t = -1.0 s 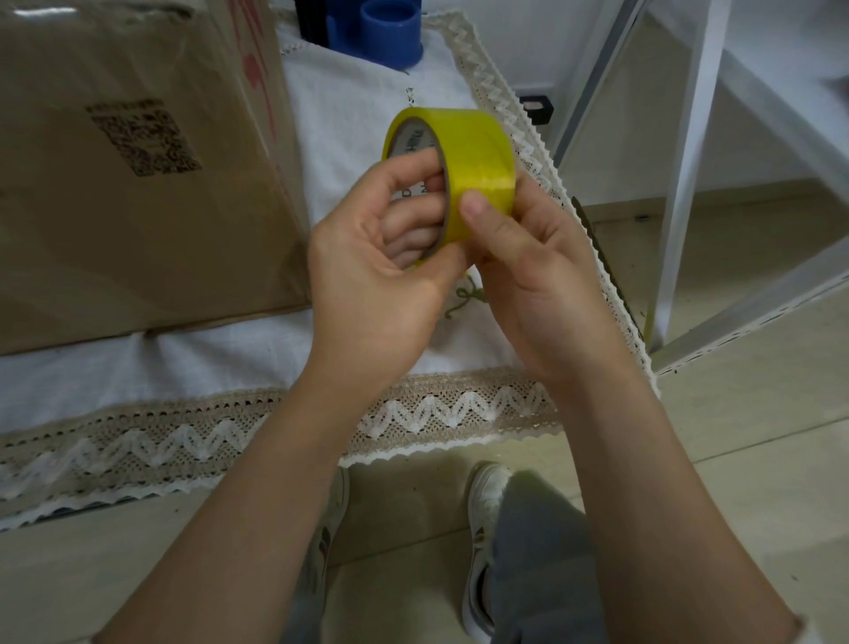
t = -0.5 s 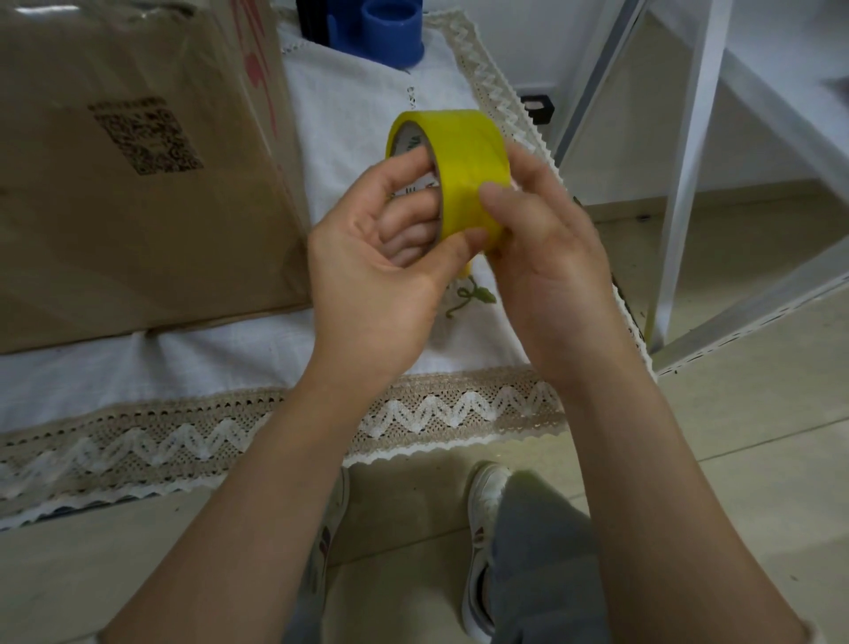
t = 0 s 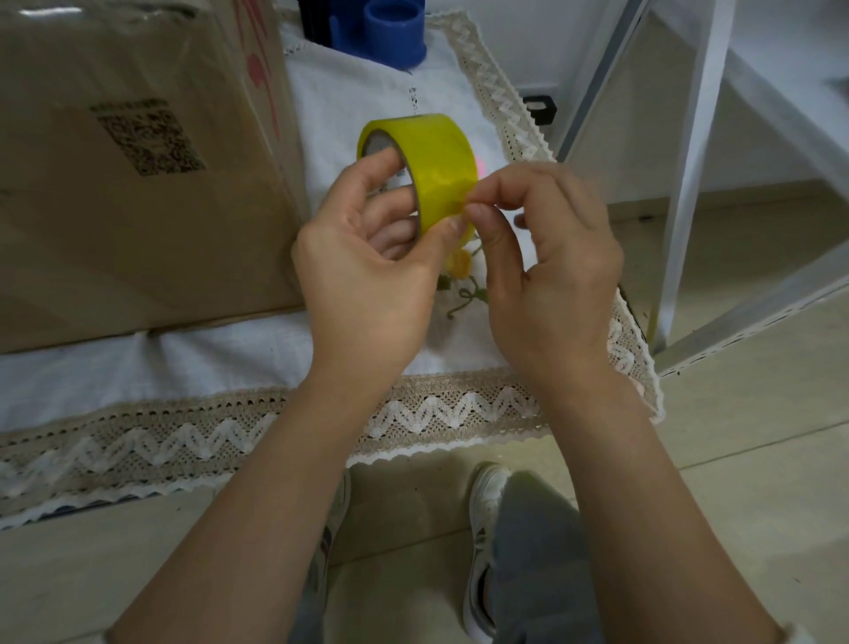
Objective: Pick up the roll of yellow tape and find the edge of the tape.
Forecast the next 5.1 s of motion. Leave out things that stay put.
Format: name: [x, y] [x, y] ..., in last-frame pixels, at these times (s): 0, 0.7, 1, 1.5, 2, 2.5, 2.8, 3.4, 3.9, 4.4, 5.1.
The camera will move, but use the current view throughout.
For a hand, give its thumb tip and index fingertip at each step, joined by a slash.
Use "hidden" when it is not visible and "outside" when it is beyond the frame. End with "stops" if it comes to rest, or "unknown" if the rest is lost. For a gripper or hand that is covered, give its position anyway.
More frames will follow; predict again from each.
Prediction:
roll of yellow tape: [419, 183] [432, 179] [442, 188] [438, 181] [433, 196] [431, 202] [431, 206] [426, 208] [432, 208] stops
left hand: [462, 221]/[412, 155] [463, 246]/[413, 153] [462, 231]/[404, 146] [460, 230]/[406, 137] [442, 220]/[451, 177] [449, 207]/[459, 182] [442, 187]/[449, 191] [433, 177]/[443, 190] [417, 173]/[456, 194] [441, 217]/[458, 173] [448, 216]/[433, 142]
right hand: [489, 198]/[483, 203] [484, 192]/[487, 182] [485, 193]/[485, 181] [485, 196]/[504, 157] [486, 196]/[481, 192] [496, 185]/[485, 177] [479, 186]/[537, 116] [473, 205]/[474, 169] [473, 202]/[488, 164] [477, 201]/[478, 184] [480, 193]/[479, 188]

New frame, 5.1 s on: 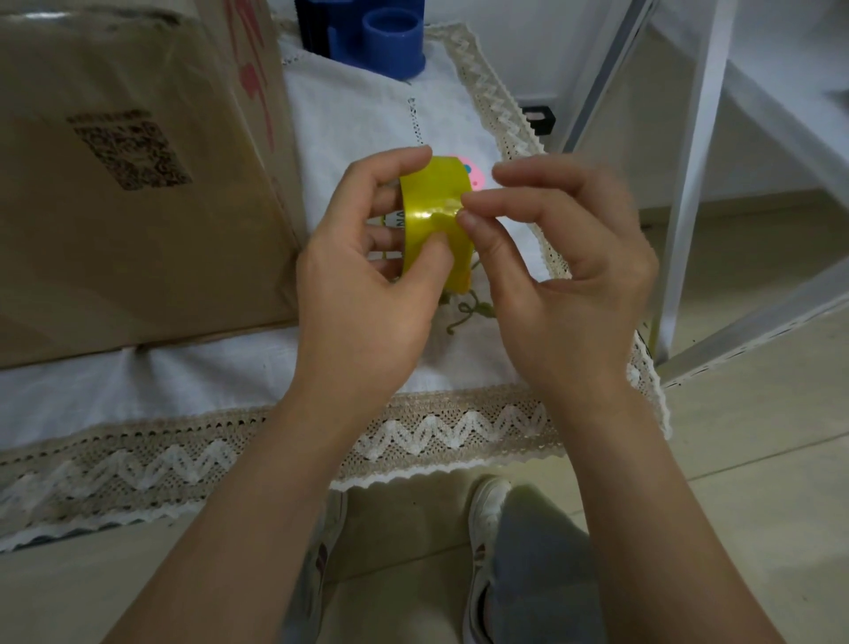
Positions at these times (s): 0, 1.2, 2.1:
roll of yellow tape: [432, 220] [445, 190] [459, 92]
left hand: [447, 230]/[433, 155] [460, 257]/[424, 157] [444, 283]/[450, 238]
right hand: [481, 207]/[480, 202] [486, 214]/[494, 181] [477, 134]/[470, 110]

